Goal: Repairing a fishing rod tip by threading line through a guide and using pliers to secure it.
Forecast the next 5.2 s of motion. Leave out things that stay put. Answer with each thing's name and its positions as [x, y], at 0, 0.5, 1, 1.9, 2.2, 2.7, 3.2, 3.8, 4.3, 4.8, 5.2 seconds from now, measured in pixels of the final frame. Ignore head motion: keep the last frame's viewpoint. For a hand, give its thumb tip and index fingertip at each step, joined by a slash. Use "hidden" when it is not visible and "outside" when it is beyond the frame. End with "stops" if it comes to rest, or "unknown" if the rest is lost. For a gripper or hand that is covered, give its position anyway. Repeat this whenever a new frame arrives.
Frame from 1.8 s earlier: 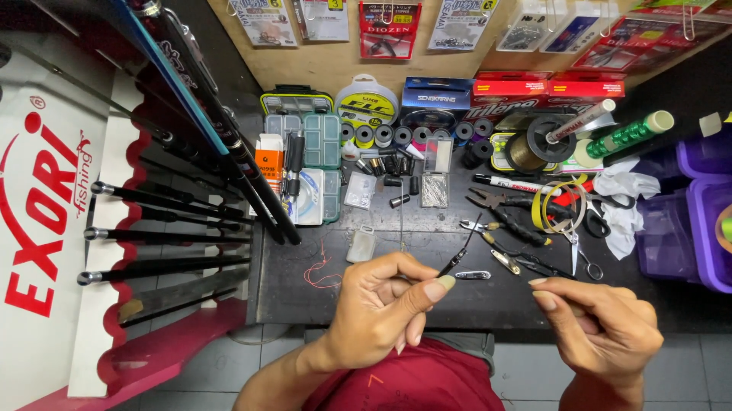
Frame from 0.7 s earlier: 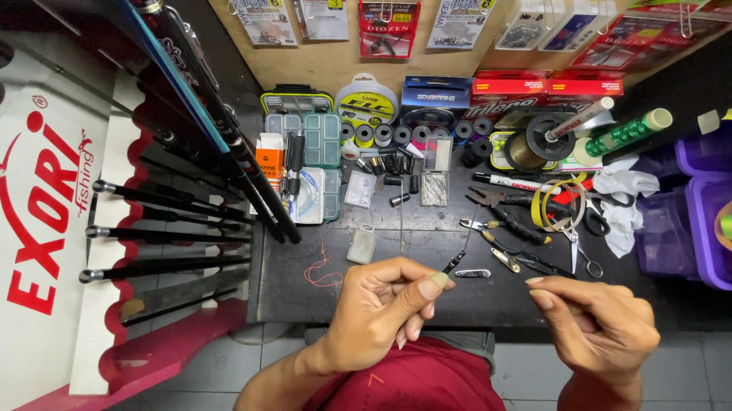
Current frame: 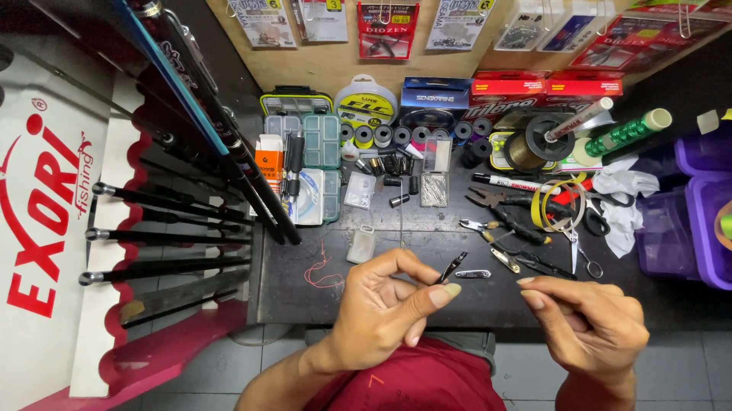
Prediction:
thin black fishing rod tip section: [444, 275] [442, 277] [446, 277] [452, 255] [437, 246] [434, 244] [436, 245] [435, 243] stops
left hand: [447, 293]/[434, 287] [449, 290]/[448, 281] [451, 292]/[449, 277] [437, 275]/[447, 255] [424, 268]/[432, 246] [421, 269]/[429, 247] [423, 270]/[431, 247] [422, 269]/[428, 246] [422, 267]/[430, 245] stops
right hand: [529, 289]/[530, 283] [532, 290]/[534, 285] [528, 287]/[529, 282] [516, 278]/[515, 277] [496, 269]/[484, 233] [453, 256]/[438, 232] [442, 257]/[439, 247] [454, 264]/[443, 255] [453, 271]/[451, 267] [463, 275]/[436, 274] [454, 293]/[435, 299]

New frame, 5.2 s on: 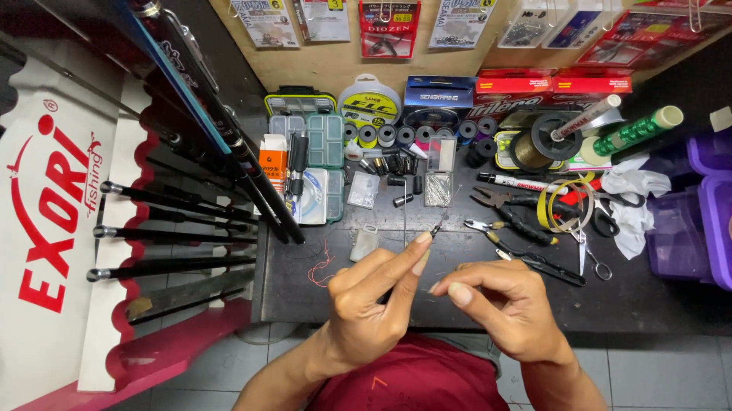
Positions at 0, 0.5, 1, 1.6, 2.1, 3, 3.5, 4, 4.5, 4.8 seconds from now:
thin black fishing rod tip section: [431, 235] [433, 236] [440, 243] [442, 246] [445, 253] [436, 267] [441, 270] [433, 269] [434, 275] [438, 274]
left hand: [417, 262]/[424, 236] [418, 263]/[426, 240] [426, 269]/[433, 245] [428, 272]/[433, 249] [431, 280]/[439, 254] [439, 288]/[425, 285] [433, 289]/[434, 291] [438, 290]/[422, 281] [445, 289]/[436, 273] [438, 285]/[432, 256]
right hand: [452, 290]/[434, 296] [475, 253]/[428, 253] [464, 236]/[453, 240] [477, 235]/[466, 236] [480, 265]/[483, 216] [483, 264]/[482, 206] stops

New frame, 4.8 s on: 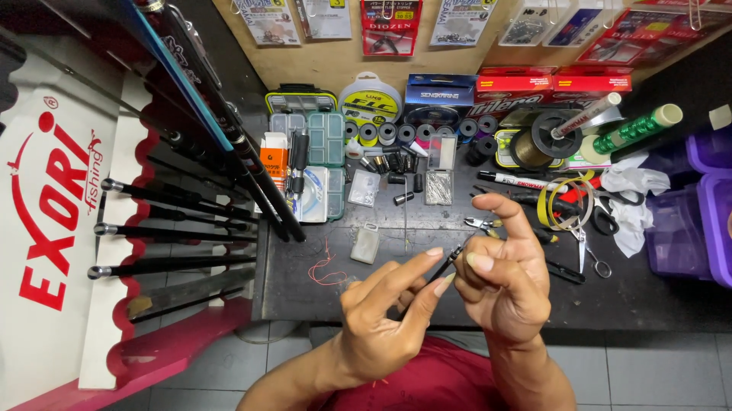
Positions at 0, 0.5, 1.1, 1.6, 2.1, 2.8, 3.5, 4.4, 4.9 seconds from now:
thin black fishing rod tip section: [440, 271] [448, 249] [453, 256] [455, 272] [439, 267] [419, 239] [429, 244] [435, 250] [434, 259]
left hand: [441, 281]/[435, 252] [434, 272]/[442, 250] [441, 279]/[447, 258] [444, 291]/[450, 273] [429, 287]/[433, 269] [411, 258]/[414, 240] [421, 264]/[424, 245] [427, 272]/[429, 252] [429, 276]/[435, 255]
right hand: [481, 258]/[480, 204] [477, 243]/[464, 213] [522, 242]/[494, 206] [515, 223]/[514, 231] [500, 249]/[499, 259] [551, 299]/[548, 296] [530, 254]/[520, 244] [465, 268]/[464, 261] [467, 266]/[470, 259]

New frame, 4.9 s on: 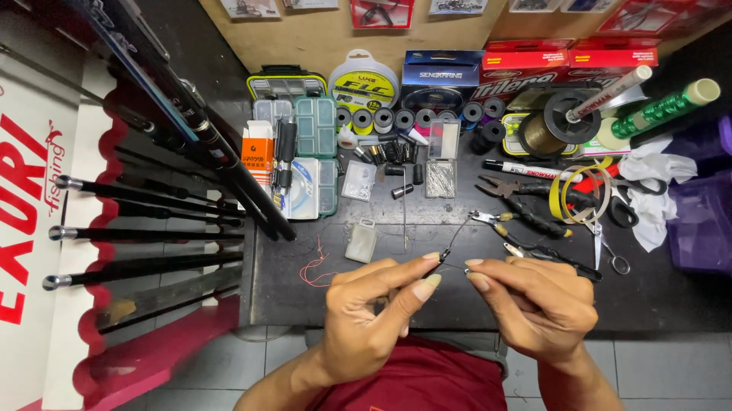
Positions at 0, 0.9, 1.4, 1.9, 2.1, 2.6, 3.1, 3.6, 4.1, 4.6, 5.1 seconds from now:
thin black fishing rod tip section: [436, 265] [429, 276] [434, 276] [441, 276] [439, 280] [445, 284] [443, 290] [432, 307] [438, 296] [445, 275] [439, 272]
left hand: [429, 285]/[436, 260] [434, 296]/[418, 293] [431, 295]/[428, 300] [428, 291]/[447, 298] [434, 298]/[445, 292] [437, 301]/[439, 305] [447, 312]/[431, 306] [451, 312]/[451, 294] [443, 303]/[439, 275] [432, 296]/[441, 278] [425, 296]/[431, 277]
right hand: [475, 271]/[478, 263] [490, 278]/[495, 271] [489, 279]/[493, 273] [485, 280]/[491, 273] [483, 281]/[490, 273] [478, 283]/[486, 274] [476, 286]/[487, 274] [477, 290]/[498, 278] [476, 285]/[495, 277] [498, 300]/[486, 248] [461, 284]/[436, 270]

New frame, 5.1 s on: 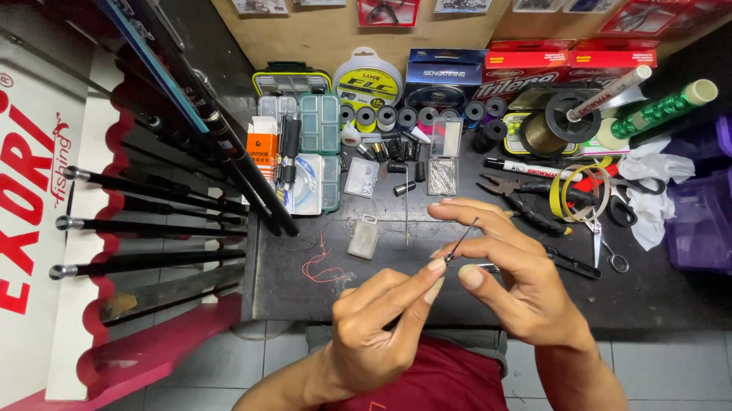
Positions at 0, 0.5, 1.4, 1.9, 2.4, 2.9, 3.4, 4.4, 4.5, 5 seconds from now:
left hand: [430, 285]/[437, 265] [431, 280]/[437, 258] [424, 276]/[430, 254] [424, 276]/[431, 254] [426, 274]/[435, 253] [431, 284]/[438, 259] [434, 294]/[436, 255] [426, 289]/[438, 290] [429, 291]/[440, 284] [430, 292]/[441, 290]
right hand: [467, 272]/[442, 260] [472, 250]/[463, 253] [482, 258]/[474, 266] [478, 254]/[431, 240] [471, 246]/[462, 249] [480, 269]/[484, 225] [486, 270]/[488, 221] [483, 270]/[487, 221] [484, 270]/[486, 221] [480, 272]/[479, 218]

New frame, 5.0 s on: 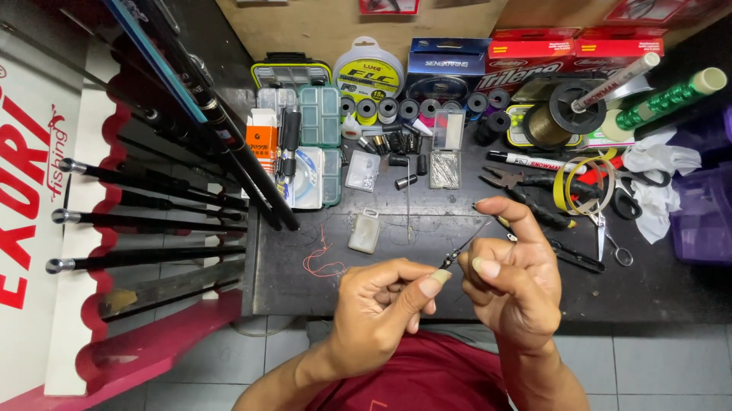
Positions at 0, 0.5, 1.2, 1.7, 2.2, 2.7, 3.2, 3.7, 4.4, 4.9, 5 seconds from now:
thin black fishing rod tip section: [445, 265] [437, 266] [432, 246] [430, 237] [432, 234] [435, 229] [448, 215] [471, 193] [466, 168] [464, 161] [463, 162]
gold nail clipper: hidden hidden [520, 241] [520, 241] [520, 241] [530, 247] [539, 233] [584, 163] [554, 119] [527, 110] [527, 110]
left hand: [434, 283]/[444, 282] [461, 273]/[451, 258] [454, 253]/[443, 258] [452, 244]/[442, 249] [451, 241]/[445, 243] [456, 234]/[450, 239] [471, 221]/[461, 227] [497, 197]/[490, 204] [489, 171]/[480, 177] [486, 164]/[478, 169] [486, 164]/[477, 169]
right hand: [485, 263]/[483, 209] [492, 252]/[477, 208] [511, 236]/[511, 229] [512, 261]/[505, 245] [487, 262]/[493, 258] [519, 240]/[529, 231] [521, 242]/[527, 247] [578, 202]/[634, 149] [534, 193]/[588, 153] [517, 187]/[573, 150] [517, 189]/[573, 153]

